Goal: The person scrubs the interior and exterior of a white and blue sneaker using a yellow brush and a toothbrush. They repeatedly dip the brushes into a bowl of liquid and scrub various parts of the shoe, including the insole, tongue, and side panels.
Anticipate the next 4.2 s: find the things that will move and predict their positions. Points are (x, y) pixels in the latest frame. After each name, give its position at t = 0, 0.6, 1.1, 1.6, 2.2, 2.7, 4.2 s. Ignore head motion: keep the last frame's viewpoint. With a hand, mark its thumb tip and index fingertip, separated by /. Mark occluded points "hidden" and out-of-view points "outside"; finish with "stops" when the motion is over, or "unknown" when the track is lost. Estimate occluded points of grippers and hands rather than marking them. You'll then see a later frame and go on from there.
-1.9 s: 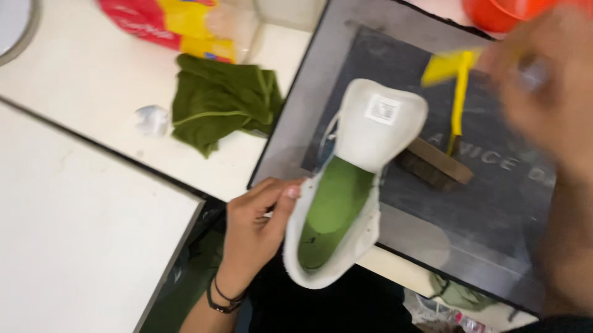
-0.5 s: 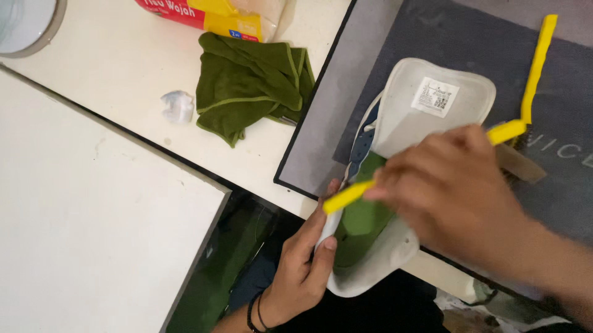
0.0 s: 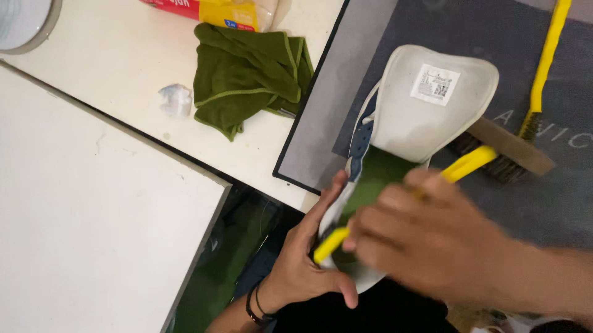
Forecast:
white and blue sneaker: (391, 166) (390, 169) (387, 170) (391, 167) (397, 169) (395, 183) (395, 162)
yellow brush with black bristles: (406, 202) (437, 155) (405, 154) (393, 173) (380, 194) (549, 56) hidden
left hand: (352, 304)/(338, 191) (315, 246)/(347, 162) (342, 218)/(349, 152) (337, 220)/(352, 154) (327, 218)/(353, 150) (352, 216)/(350, 154) (360, 226)/(390, 174)
right hand: (353, 250)/(360, 242) (387, 190)/(399, 190) (378, 196)/(395, 203) (375, 203)/(391, 211) (368, 221)/(374, 228) (506, 110)/(506, 98) unknown

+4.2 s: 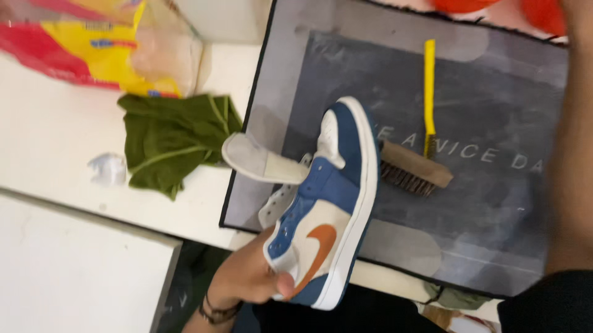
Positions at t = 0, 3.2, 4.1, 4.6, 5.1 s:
white and blue sneaker: (320, 203) (360, 198) (383, 199) (379, 198) (375, 202)
yellow brush with black bristles: hidden (461, 188) (458, 189) (452, 204) (442, 230)
left hand: (290, 276)/(323, 211) (342, 257)/(337, 221) (369, 245)/(377, 216) (368, 245)/(362, 211) (360, 242)/(361, 201)

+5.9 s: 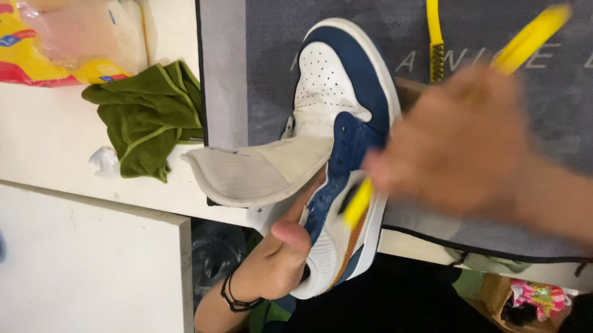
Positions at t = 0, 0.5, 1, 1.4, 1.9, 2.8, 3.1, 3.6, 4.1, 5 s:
white and blue sneaker: (334, 162) (328, 166) (279, 179) (297, 157) (290, 168) (297, 163) (296, 163) (283, 163) (270, 189) (305, 183)
yellow brush with black bristles: (454, 116) (426, 134) (485, 62) (492, 29) (508, 170) outside outside outside outside (388, 142)
left hand: (285, 228)/(345, 165) (275, 234)/(350, 167) (227, 241)/(251, 188) (367, 275)/(353, 197) (375, 245)/(378, 208) (365, 268)/(382, 203) (269, 196)/(287, 181) (257, 208)/(255, 173) (256, 187)/(265, 202) (300, 178)/(302, 204)
right hand: (377, 153)/(408, 155) (370, 148)/(407, 161) (390, 91)/(456, 102) (422, 69)/(451, 46) (418, 242)/(473, 209) (511, 77)/(559, 66) outside outside unknown

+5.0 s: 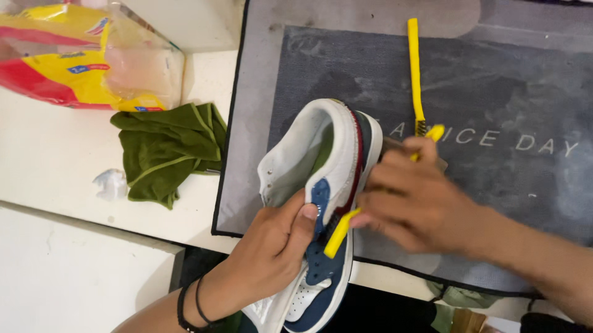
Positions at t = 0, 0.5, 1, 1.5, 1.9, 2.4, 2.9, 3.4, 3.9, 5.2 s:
white and blue sneaker: (317, 217) (317, 215) (316, 214) (315, 210) (319, 207) (320, 206) (314, 207) (319, 213) (320, 215) (330, 220)
yellow brush with black bristles: (385, 190) (391, 163) (393, 158) (413, 128) (412, 145) (402, 158) (395, 161) (391, 162) (395, 177) (423, 130)
left hand: (315, 213)/(311, 236) (306, 206)/(313, 226) (303, 205)/(311, 226) (298, 196)/(280, 232) (305, 202)/(287, 240) (303, 205)/(285, 238) (292, 199)/(280, 230) (307, 212)/(309, 223) (329, 241)/(326, 200) (318, 268)/(330, 174)
right hand: (362, 214)/(367, 209) (371, 179)/(365, 190) (371, 179)/(371, 188) (370, 165)/(367, 168) (366, 181)/(368, 181) (362, 206)/(367, 208) (367, 195)/(376, 199) (376, 172)/(370, 182) (385, 183)/(370, 195) (384, 180)/(383, 188)

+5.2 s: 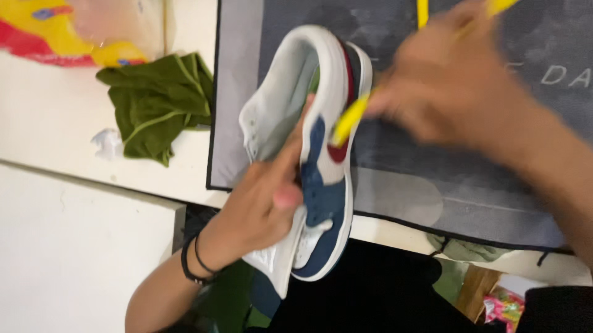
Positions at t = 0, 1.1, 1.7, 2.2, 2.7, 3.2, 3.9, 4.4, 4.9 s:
white and blue sneaker: (310, 157) (306, 226) (309, 236) (313, 254) (337, 239) (343, 229) (326, 226) (331, 220) (338, 237)
yellow brush with black bristles: (426, 63) (533, 187) (537, 187) (401, 165) (346, 137) (347, 126) (355, 135) (373, 130) outside
left hand: (292, 203)/(318, 116) (217, 232)/(224, 166) (277, 217)/(255, 160) (202, 150)/(271, 110) (244, 115)/(336, 108) (268, 98)/(346, 108) (251, 97)/(336, 113) (262, 104)/(338, 101) (320, 169)/(364, 131)
right hand: (382, 125)/(380, 135) (500, 198)/(510, 186) (518, 199)/(521, 182) (393, 192)/(414, 203) (355, 153)/(338, 156) (379, 146)/(362, 142) (361, 139)/(361, 151) (416, 154)/(412, 159) outside

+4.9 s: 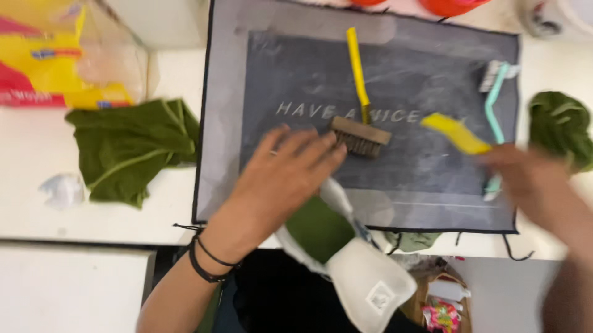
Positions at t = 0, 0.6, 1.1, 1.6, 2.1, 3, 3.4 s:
white and blue sneaker: (329, 240) (240, 255) (273, 166) (282, 175) (292, 184) (276, 166) (278, 165)
yellow brush with black bristles: (477, 146) (420, 161) stops
mint green long toothbrush: (494, 125) (530, 92) outside outside outside (324, 172) (333, 159)
left hand: (303, 189)/(337, 155) (173, 262)/(176, 245) (263, 229)/(264, 214) unknown
right hand: (493, 170)/(482, 166) (543, 133)/(545, 111) outside outside outside (368, 209)/(327, 185) (370, 194)/(327, 168)

